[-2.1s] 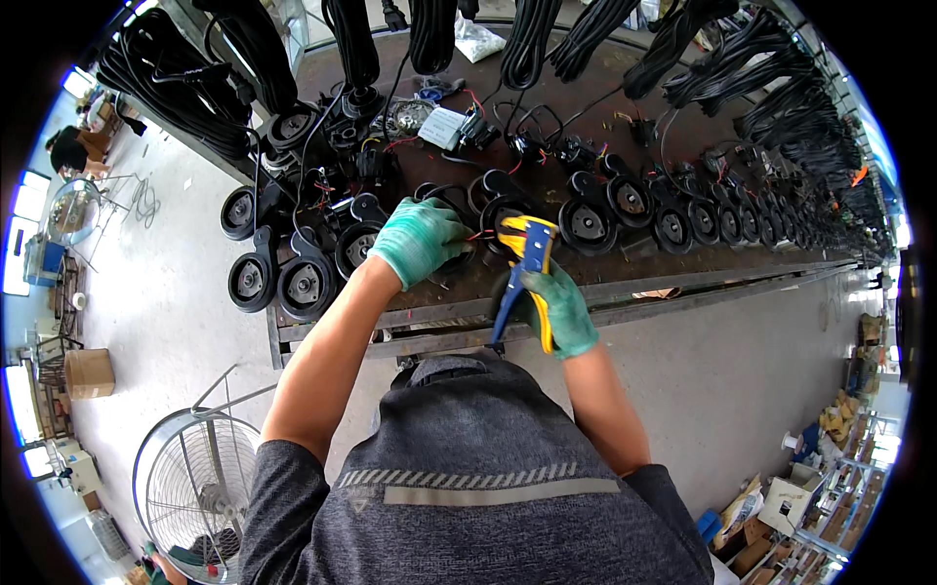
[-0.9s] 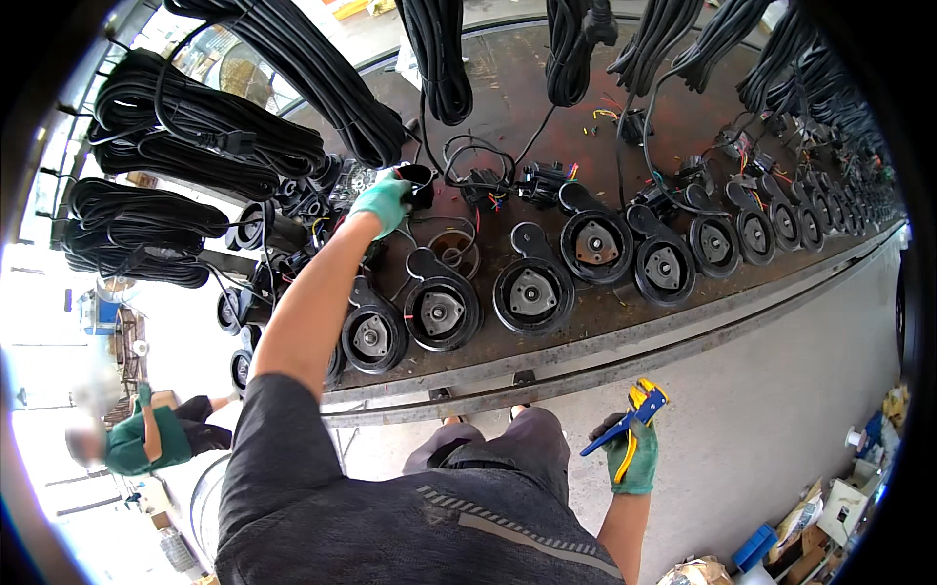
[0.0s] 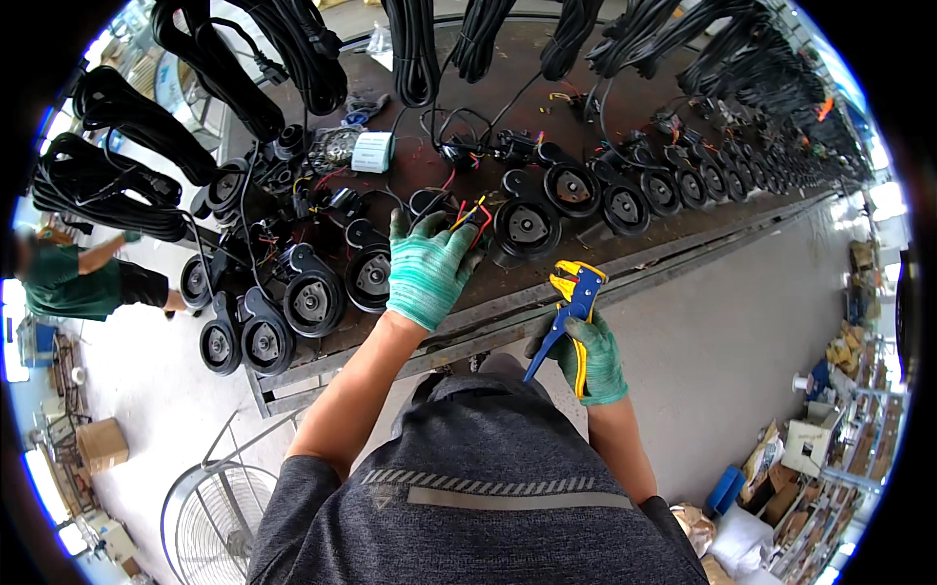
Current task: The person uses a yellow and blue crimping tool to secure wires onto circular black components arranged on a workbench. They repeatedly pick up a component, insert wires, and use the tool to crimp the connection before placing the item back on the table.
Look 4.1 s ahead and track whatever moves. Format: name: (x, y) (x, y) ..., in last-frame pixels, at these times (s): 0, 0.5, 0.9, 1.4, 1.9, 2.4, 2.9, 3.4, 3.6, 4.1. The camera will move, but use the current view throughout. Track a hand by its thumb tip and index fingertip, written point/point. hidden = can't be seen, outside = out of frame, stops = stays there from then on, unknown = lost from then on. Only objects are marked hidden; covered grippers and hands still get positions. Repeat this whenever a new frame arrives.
yellow and blue crimping tool: (575, 307) (568, 309) (580, 282) (576, 280) (570, 279) (591, 282) (593, 254) (580, 276) stops
black wired motor component: (438, 230) (465, 236) (486, 242) (494, 244) (494, 240) (499, 241) (503, 248) (496, 245) stops
left hand: (470, 259)/(469, 235) (500, 252)/(500, 237) (511, 259)/(522, 246) (519, 263)/(528, 249) (519, 258)/(526, 248) (522, 250)/(532, 238) (527, 270)/(533, 255) (524, 258)/(525, 246) (526, 264)/(526, 249) (527, 270)/(527, 254)
right hand: (572, 320)/(556, 306) (561, 327)/(548, 305) (577, 304)/(555, 276) (572, 295)/(554, 271) (565, 288)/(555, 268) (567, 300)/(567, 274) (569, 268)/(563, 246) (569, 289)/(559, 276) stops

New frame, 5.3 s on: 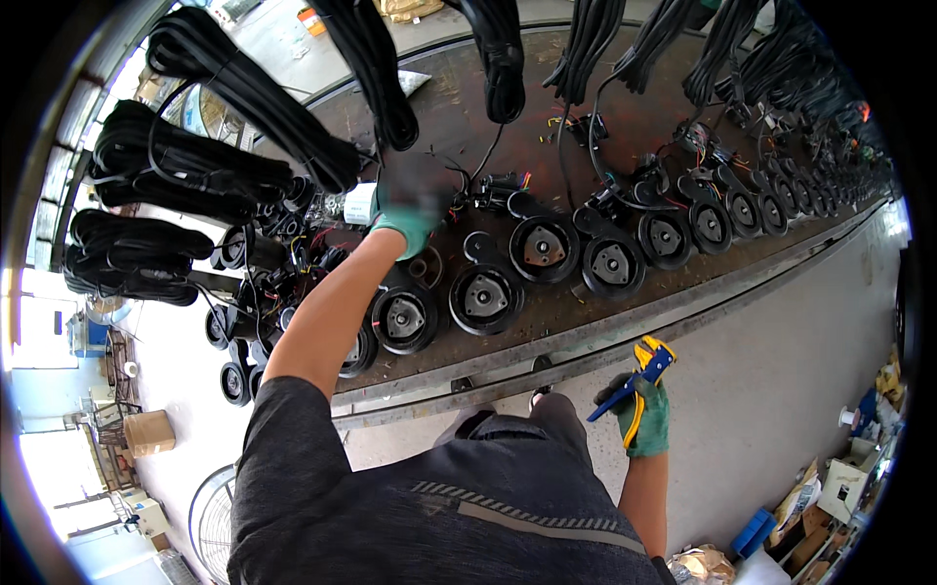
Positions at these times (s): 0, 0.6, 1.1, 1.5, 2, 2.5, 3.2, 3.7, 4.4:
yellow and blue crimping tool: (643, 379) (661, 357) (592, 337) (575, 336) (581, 333) (578, 354) (568, 345) (572, 343) (658, 356)
black wired motor component: hidden (434, 179) (513, 305) (524, 307) (529, 308) (536, 286) (536, 283) (537, 280) (429, 182)
left hand: (432, 208)/(427, 197) (423, 206)/(426, 195) (506, 301)/(511, 283) (522, 310)/(528, 292) (528, 309)/(531, 294) (544, 291)/(530, 281) (545, 295)/(530, 281) (544, 292)/(530, 280) (416, 180)/(408, 171)
right hand: (638, 382)/(629, 372) (657, 361)/(644, 355) (587, 351)/(576, 325) (573, 341)/(559, 315) (577, 338)/(564, 316) (564, 373)/(571, 333) (548, 361)/(562, 322) (555, 355)/(571, 321) (648, 361)/(649, 342)

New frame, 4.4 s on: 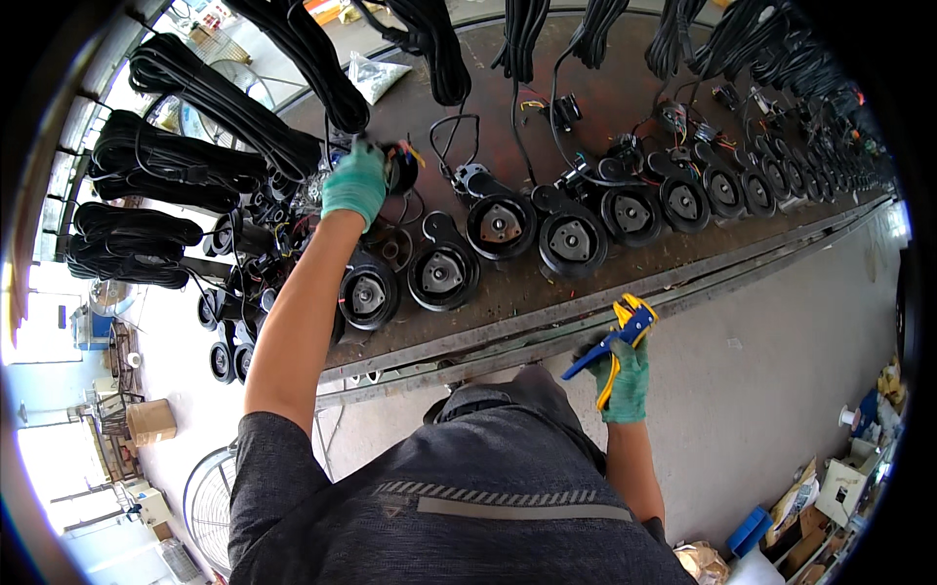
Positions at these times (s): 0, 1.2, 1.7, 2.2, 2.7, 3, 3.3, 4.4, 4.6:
yellow and blue crimping tool: (625, 336) (595, 277) (589, 245) (638, 259) (628, 273) (632, 284) (630, 291) (622, 295) (625, 299)
black wired motor component: (392, 168) (399, 199) stops
black wired motor component: (470, 180) (495, 250) (515, 244) (537, 228) (550, 236) (557, 242) stops
left hand: (380, 167)/(374, 159) (467, 254)/(473, 244) (518, 252)/(542, 207) (561, 238)/(569, 221) (572, 248)/(576, 231) (577, 259)/(585, 242) (581, 268)/(587, 253) stops
right hand: (613, 342)/(617, 322) (578, 286)/(573, 266) (562, 260)/(567, 239) (621, 260)/(615, 246) (632, 274)/(603, 277) (635, 288)/(608, 293) (632, 294)/(610, 288) (622, 296)/(596, 303) (634, 303)/(602, 302)

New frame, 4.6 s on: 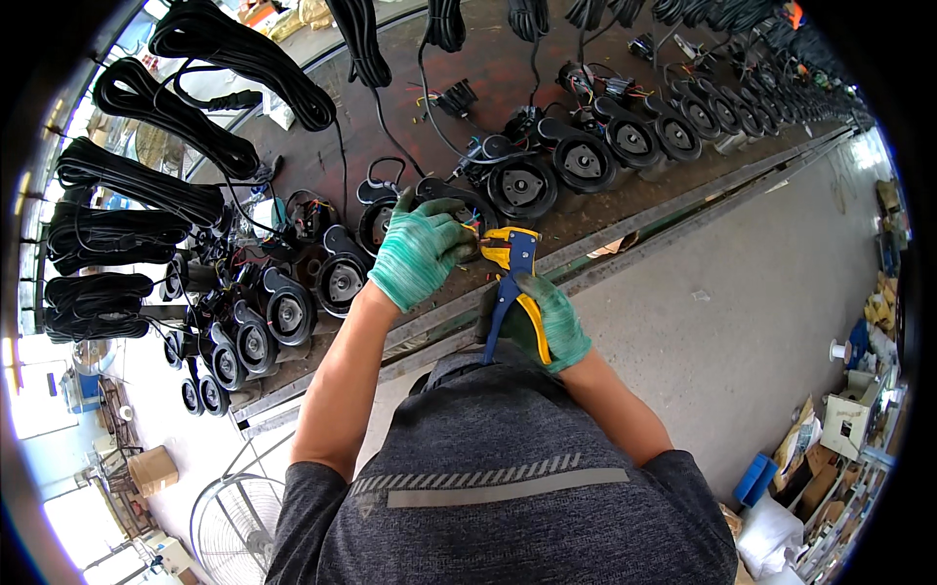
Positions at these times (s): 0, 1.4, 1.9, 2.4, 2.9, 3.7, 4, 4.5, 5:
yellow and blue crimping tool: (517, 275) (638, 285) (660, 308) (656, 296) (624, 252) (565, 257) (540, 244) (535, 235) (531, 233)
black wired motor component: (436, 234) (351, 161) (351, 187) stops
black wired motor component: (477, 151) (477, 151) (447, 171) (427, 156) (435, 212) (447, 207) stops
left hand: (465, 251)/(469, 237) (352, 156)/(353, 152) (447, 178)/(453, 156) (429, 171)/(414, 154) (424, 253)/(426, 218) (468, 210)/(475, 195) (478, 208)/(473, 196) stops
right hand: (524, 277)/(496, 282) (626, 295)/(636, 268) (650, 314)/(659, 295) (648, 302)/(653, 282) (615, 268)/(616, 242) (557, 271)/(553, 241) (532, 264)/(533, 225) (529, 248)/(526, 215) (527, 245)/(522, 213)

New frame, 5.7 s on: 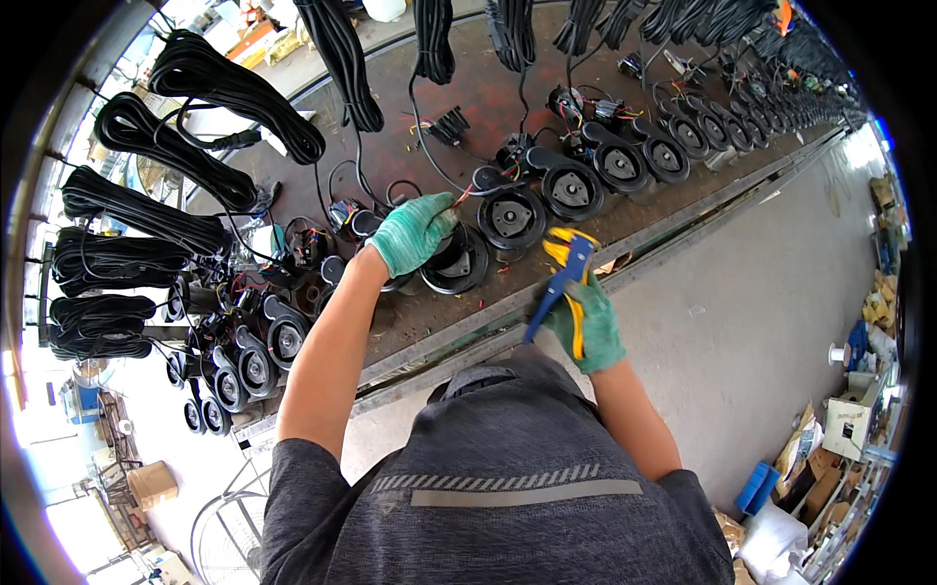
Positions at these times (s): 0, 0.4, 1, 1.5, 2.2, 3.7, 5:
yellow and blue crimping tool: (570, 273) (641, 327) (686, 290) (696, 256) (657, 237) (588, 206) (661, 193)
black wired motor component: (435, 238) (402, 171) hidden hidden (370, 201) stops
black wired motor component: (449, 127) (449, 127) (446, 127) (423, 124) (489, 220) (516, 212) (529, 219)
left hand: (451, 216)/(453, 202) (392, 138)/(392, 133) (440, 131)/(430, 115) (428, 140)/(416, 130) (509, 233)/(490, 212) (536, 207)/(531, 190) (553, 196)/(547, 185)
right hand: (570, 285)/(559, 260) (641, 328)/(637, 310) (687, 289)/(680, 282) (699, 257)/(688, 249) (661, 246)/(644, 231) (597, 221)/(564, 197) (660, 206)/(642, 176)

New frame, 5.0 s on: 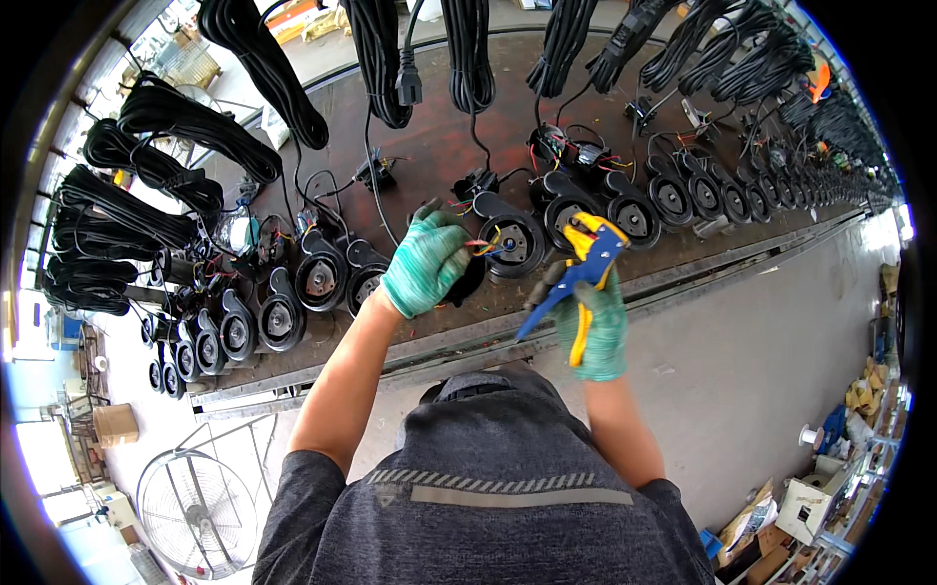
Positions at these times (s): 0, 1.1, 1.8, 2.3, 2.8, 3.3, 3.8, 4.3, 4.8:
yellow and blue crimping tool: (589, 271) (660, 355) (631, 285) (581, 256) (567, 256) (593, 258) (606, 269) (595, 254) (594, 255)
black wired motor component: (457, 268) (389, 171) stops
black wired motor component: (476, 186) (479, 184) (453, 185) (496, 235) (499, 233) (522, 235) (527, 231) stops
left hand: (470, 254)/(471, 239) (456, 185)/(468, 170) (446, 202)/(440, 176) (492, 233)/(513, 210) (513, 243)/(528, 213) (535, 249)/(541, 233) (553, 235)/(554, 222) stops
right hand: (579, 286)/(575, 247) (658, 355)/(658, 343) (621, 297)/(614, 275) (564, 271)/(573, 235) (555, 267)/(564, 234) (580, 261)/(582, 236) (604, 271)/(591, 255) (593, 257)/(577, 234) (589, 256)/(577, 232)

